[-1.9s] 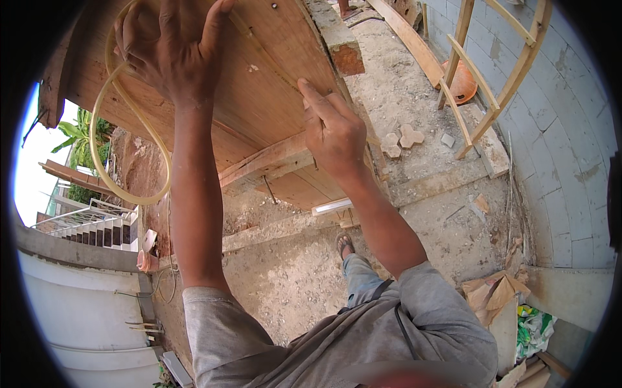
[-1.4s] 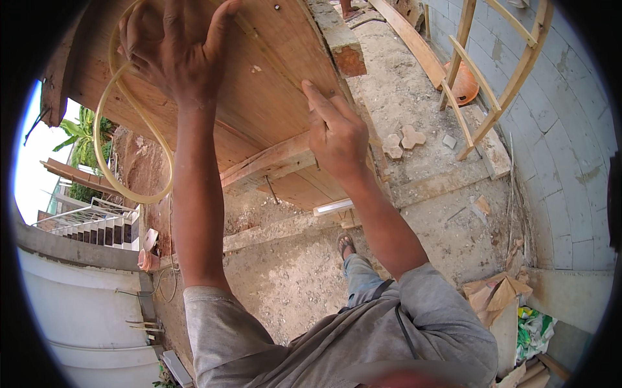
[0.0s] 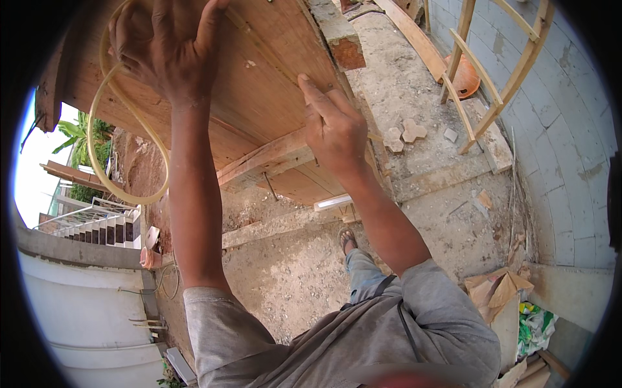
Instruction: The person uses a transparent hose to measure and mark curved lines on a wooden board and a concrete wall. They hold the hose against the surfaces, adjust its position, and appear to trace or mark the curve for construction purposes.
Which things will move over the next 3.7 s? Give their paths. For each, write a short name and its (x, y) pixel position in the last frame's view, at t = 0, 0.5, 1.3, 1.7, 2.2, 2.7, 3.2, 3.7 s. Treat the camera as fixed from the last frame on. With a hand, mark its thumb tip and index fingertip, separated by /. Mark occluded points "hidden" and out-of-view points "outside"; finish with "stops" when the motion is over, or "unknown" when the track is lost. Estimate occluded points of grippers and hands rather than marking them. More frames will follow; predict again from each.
left hand: (215, 0)/outside (226, 7)/outside (227, 6)/outside (226, 6)/outside (232, 6)/outside stops

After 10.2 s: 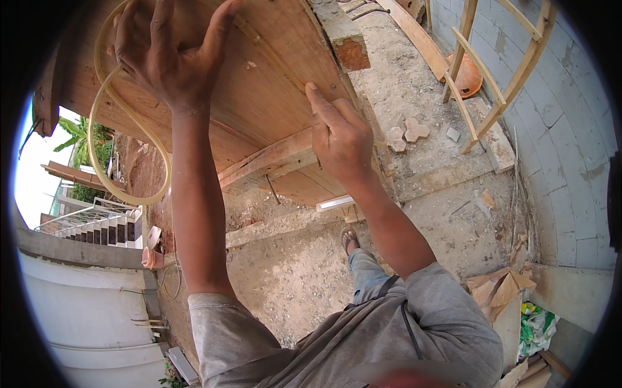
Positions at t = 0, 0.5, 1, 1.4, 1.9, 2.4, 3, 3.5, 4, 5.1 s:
yellowish transparent hose: (106, 82) (106, 82) (106, 83) (106, 85) (107, 86) (106, 86) (104, 88) (105, 88) (108, 86) (116, 101)
left hand: (222, 8)/outside (221, 8)/outside (223, 10)/outside (236, 10)/outside (240, 10)/outside (239, 9)/outside (245, 12)/outside (243, 12)/outside (247, 12)/outside (204, 19)/(176, 28)

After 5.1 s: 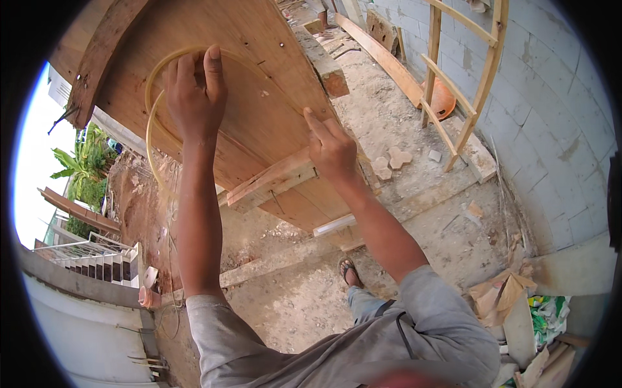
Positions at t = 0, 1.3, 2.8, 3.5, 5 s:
yellowish transparent hose: (154, 109) (149, 100) stops
left hand: (233, 52)/(210, 56) (254, 50)/(233, 24) (244, 50)/(231, 30) (244, 46)/(229, 27) (246, 46)/(225, 23)
right hand: (314, 131)/(306, 110) (314, 127)/(305, 105) (305, 133)/(298, 108) (304, 130)/(299, 107) (299, 125)/(295, 102)

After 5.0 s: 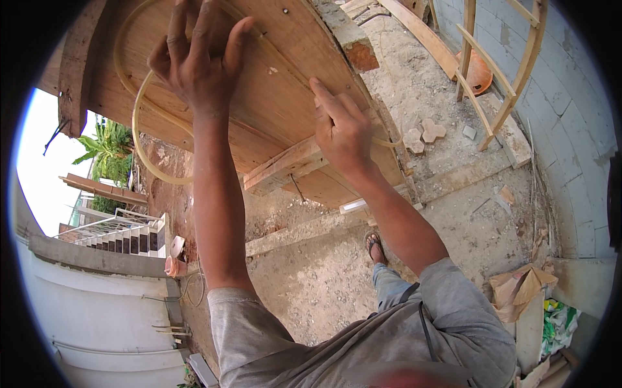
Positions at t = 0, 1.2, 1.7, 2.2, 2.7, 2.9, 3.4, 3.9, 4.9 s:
yellowish transparent hose: (140, 95) (138, 96) (139, 96) (140, 93) (138, 93) (137, 91) (137, 93) (138, 93) (177, 110)
left hand: (246, 20)/outside (249, 23)/outside (258, 17)/outside (261, 12)/outside (262, 6)/outside (262, 10)/outside (264, 11)/outside (263, 11)/outside (258, 7)/outside
right hand: (320, 106)/(313, 81) (322, 96)/(318, 78) (326, 98)/(323, 77) (330, 97)/(326, 73) (330, 98)/(332, 75) (329, 97)/(332, 74) (334, 97)/(329, 71) stops

